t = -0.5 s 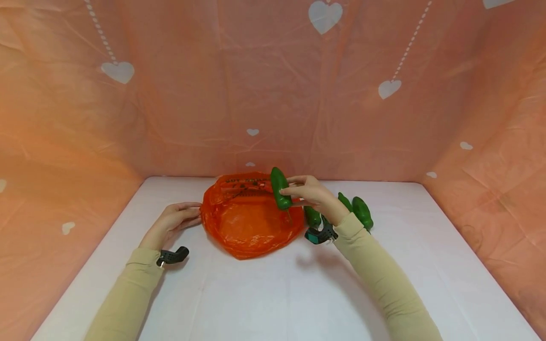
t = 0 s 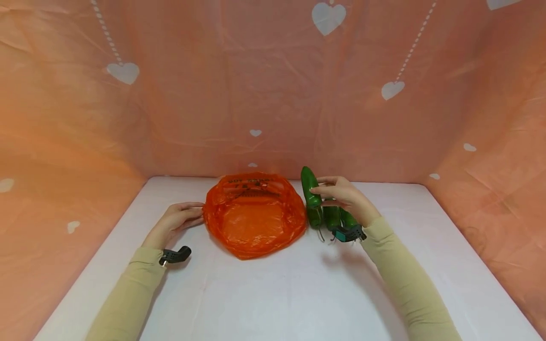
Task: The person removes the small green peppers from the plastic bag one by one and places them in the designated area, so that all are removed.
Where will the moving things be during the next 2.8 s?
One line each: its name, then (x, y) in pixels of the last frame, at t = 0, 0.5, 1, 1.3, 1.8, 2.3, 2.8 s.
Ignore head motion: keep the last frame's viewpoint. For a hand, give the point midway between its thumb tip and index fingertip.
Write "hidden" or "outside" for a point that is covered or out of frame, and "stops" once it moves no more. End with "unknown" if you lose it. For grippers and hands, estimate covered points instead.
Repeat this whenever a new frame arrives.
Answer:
small green pepper: (311, 188) (340, 192) (369, 197) (382, 201) (389, 211) (386, 214) (382, 217)
right hand: (309, 187) (339, 190) (370, 196) (383, 200) (389, 211) (386, 214) (381, 215)

